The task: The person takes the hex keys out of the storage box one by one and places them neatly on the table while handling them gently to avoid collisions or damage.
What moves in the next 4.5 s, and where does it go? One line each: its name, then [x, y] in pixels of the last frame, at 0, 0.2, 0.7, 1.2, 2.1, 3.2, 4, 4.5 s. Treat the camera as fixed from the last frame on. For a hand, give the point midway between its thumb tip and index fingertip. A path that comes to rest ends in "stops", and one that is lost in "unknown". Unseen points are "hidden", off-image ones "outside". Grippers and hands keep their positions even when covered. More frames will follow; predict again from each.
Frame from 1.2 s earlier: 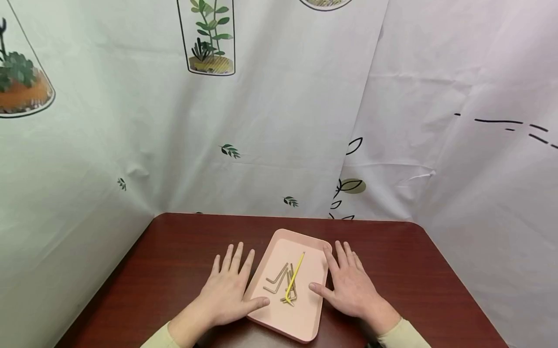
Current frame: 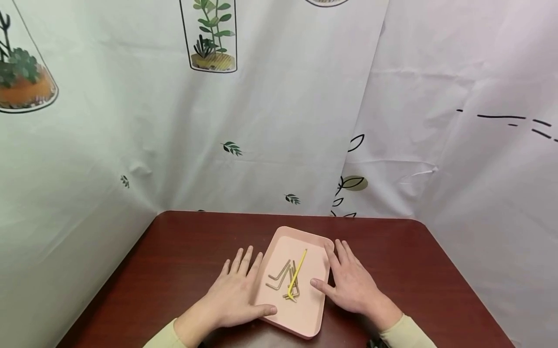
right hand: [317, 263] [316, 263] [313, 263] [307, 265] [297, 266] [293, 280] stops

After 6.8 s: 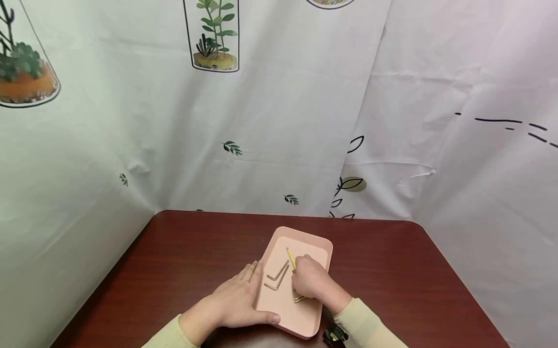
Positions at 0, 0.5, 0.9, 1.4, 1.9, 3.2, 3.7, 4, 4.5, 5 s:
long yellow hex key: [295, 267] [295, 266] [295, 264] [301, 258] [305, 254] [323, 252] [332, 254] [335, 254] [340, 256] [343, 259]
right hand: [293, 278] [293, 277] [293, 268] [297, 260] [301, 257] [321, 253] [326, 253] [333, 259] [338, 261] [342, 262]

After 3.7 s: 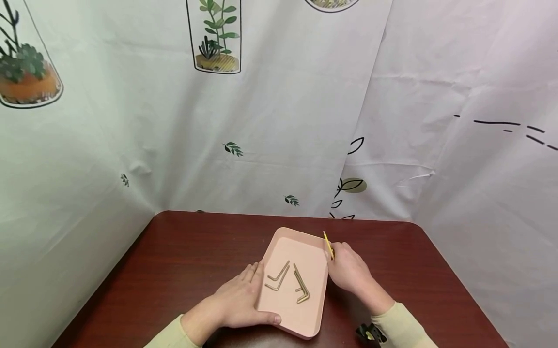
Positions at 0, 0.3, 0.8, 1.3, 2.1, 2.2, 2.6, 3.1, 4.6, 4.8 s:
long yellow hex key: [332, 254] [334, 255] [340, 258] [343, 259] stops
right hand: [326, 254] [334, 259] [339, 261] [343, 263] [344, 271] [343, 271] [344, 272] [344, 273] [342, 270] [341, 267]

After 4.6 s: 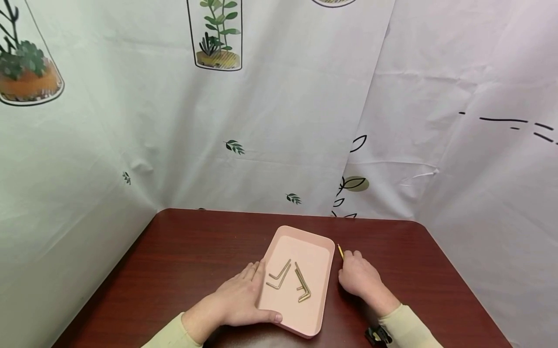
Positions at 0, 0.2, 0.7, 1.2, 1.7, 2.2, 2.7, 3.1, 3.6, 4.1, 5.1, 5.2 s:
right hand: [343, 269] [343, 267] [340, 260] [330, 258] [318, 263] [315, 264] [310, 265] [306, 270] [303, 274] [301, 284] stops

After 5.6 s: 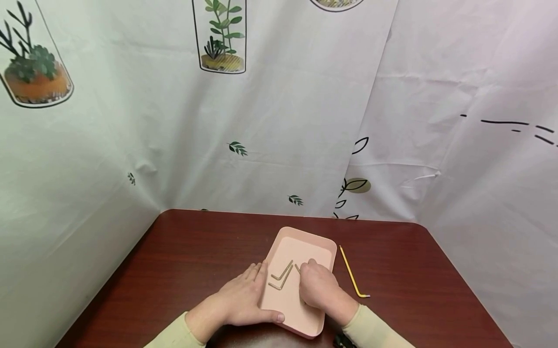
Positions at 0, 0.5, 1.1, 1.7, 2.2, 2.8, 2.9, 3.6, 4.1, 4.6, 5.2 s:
small metal hex key: hidden hidden hidden [306, 271] [312, 268] [318, 266] [320, 266] [328, 265] [332, 265] [338, 265] [345, 264]
right hand: [302, 284] [302, 286] [303, 289] [304, 281] [308, 275] [315, 274] [317, 271] [324, 271] [328, 272] [335, 270] [343, 267]

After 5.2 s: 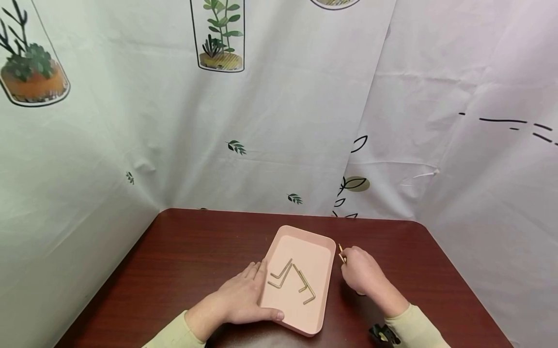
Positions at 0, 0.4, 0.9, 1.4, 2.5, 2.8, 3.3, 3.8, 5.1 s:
small metal hex key: [344, 262] [351, 262] [358, 263] [363, 262] [366, 259] [366, 259] [365, 260] [363, 263] [360, 269]
right hand: [342, 265] [348, 265] [354, 265] [361, 264] [364, 261] [364, 261] [363, 263] [360, 265] [356, 271]

